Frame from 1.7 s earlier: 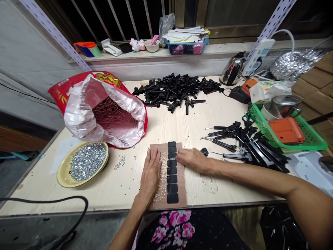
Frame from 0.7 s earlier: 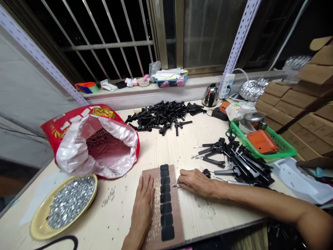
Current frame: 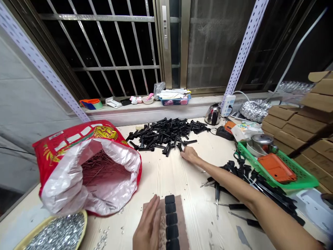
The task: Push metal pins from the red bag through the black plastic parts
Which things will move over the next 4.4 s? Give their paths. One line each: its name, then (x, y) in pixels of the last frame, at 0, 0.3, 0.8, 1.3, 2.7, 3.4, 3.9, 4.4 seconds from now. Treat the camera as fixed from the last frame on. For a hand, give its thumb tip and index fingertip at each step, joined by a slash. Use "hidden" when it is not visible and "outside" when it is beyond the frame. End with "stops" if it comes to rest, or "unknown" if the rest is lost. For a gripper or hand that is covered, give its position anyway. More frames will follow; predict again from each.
bunch of black plastic parts: (180, 147) (167, 175) (163, 172) (164, 171) (160, 170) (155, 175) (91, 248) outside
left hand: (159, 212)/(159, 198) (171, 164)/(173, 166) (169, 163)/(171, 163) (170, 165)/(170, 161) (169, 165)/(166, 164) (159, 173)/(161, 166) (114, 240)/(111, 229) outside
right hand: (182, 153)/(183, 155) (173, 171)/(176, 173) (179, 162)/(181, 165) (187, 144)/(186, 142) (171, 147)/(165, 146) (162, 173)/(158, 168) (121, 198)/(118, 198) (109, 193)/(113, 184)

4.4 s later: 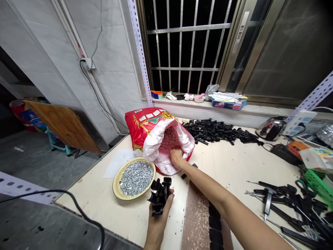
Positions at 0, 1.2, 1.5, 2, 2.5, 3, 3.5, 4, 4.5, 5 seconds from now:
bunch of black plastic parts: (160, 195) (169, 189) (169, 190) (165, 195) (160, 193) (160, 185) (171, 182) (172, 183) (168, 189) (163, 178)
long black plastic part: (189, 172) (189, 172) (189, 172) (200, 166) (219, 161) stops
thin metal pin: hidden (188, 164) (181, 174) hidden hidden hidden hidden hidden hidden hidden
thin metal pin: hidden hidden hidden hidden hidden (173, 148) (175, 164) (171, 164) hidden hidden
left hand: (173, 194)/(170, 189) (182, 192)/(177, 183) (183, 195)/(179, 185) (179, 189)/(177, 184) (175, 191)/(173, 184) (172, 187)/(170, 182) (180, 187)/(179, 183) (178, 191)/(178, 187) (178, 189)/(176, 182) (174, 182)/(173, 180)
right hand: (166, 157)/(168, 153) (191, 163)/(191, 153) (186, 173)/(183, 165) (202, 165)/(200, 166) (172, 157)/(172, 156) (174, 153)/(172, 142) (180, 155)/(182, 148) (172, 168)/(171, 160) unknown

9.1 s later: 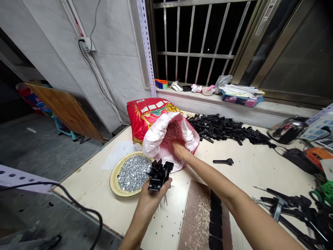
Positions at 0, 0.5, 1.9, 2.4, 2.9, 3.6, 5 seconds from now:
bunch of black plastic parts: (159, 175) (163, 173) (193, 163) (197, 156) (201, 161) (211, 157) (216, 166)
left hand: (172, 181)/(169, 178) (174, 182)/(172, 181) (198, 172)/(192, 167) (195, 159)/(190, 157) (195, 160)/(188, 172) (216, 166)/(212, 161) (255, 238)/(284, 239)
right hand: (168, 147)/(169, 144) (179, 147)/(181, 135) (197, 163)/(193, 158) (206, 155)/(204, 150) (215, 158)/(213, 155) (218, 145)/(209, 149) (229, 187)/(221, 187)

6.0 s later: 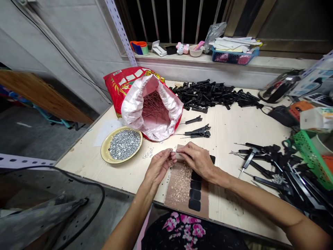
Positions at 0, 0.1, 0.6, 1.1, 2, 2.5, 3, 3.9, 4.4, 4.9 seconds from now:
black plastic part with metal pin: (195, 156) (195, 155) (201, 157) (198, 156) (225, 155) (233, 153) (230, 159) (228, 161) (224, 161) (225, 164)
left hand: (172, 152)/(172, 151) (173, 151)/(174, 151) (179, 150)/(178, 151) (183, 151)/(183, 151) (191, 156)/(191, 151) (206, 151)/(206, 150) (211, 147)/(206, 146) (211, 150)/(206, 148) (206, 149)/(202, 148) (201, 159)/(203, 155)
right hand: (182, 154)/(176, 152) (184, 153)/(178, 151) (188, 153)/(186, 153) (190, 155)/(188, 157) (211, 153)/(208, 153) (224, 151)/(220, 150) (216, 153)/(213, 151) (214, 155)/(211, 153) (210, 153)/(207, 153) (211, 160)/(208, 159)

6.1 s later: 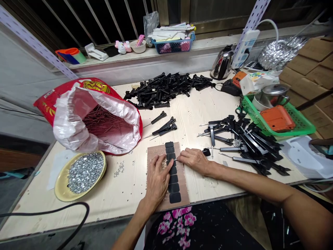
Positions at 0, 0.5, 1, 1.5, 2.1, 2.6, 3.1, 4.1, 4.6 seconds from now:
black plastic part with metal pin: (194, 156) (192, 154) (191, 158) (190, 152) (192, 160) (190, 147) (190, 154) hidden hidden
black plastic part with metal pin: hidden hidden hidden hidden hidden hidden hidden (162, 134) (162, 152)
left hand: (164, 171)/(175, 159) (159, 168)/(162, 154) (158, 169)/(162, 155) (158, 169)/(162, 155) (158, 169)/(162, 155) (158, 169)/(162, 155) (157, 170)/(162, 155) (127, 174)/(129, 168) (131, 166)/(133, 165)
right hand: (181, 159)/(180, 161) (179, 156)/(180, 159) (177, 159)/(180, 163) (178, 157)/(181, 162) (177, 156)/(178, 161) (176, 149)/(178, 152) (177, 158)/(179, 162) (150, 138)/(153, 139) (152, 154)/(146, 153)

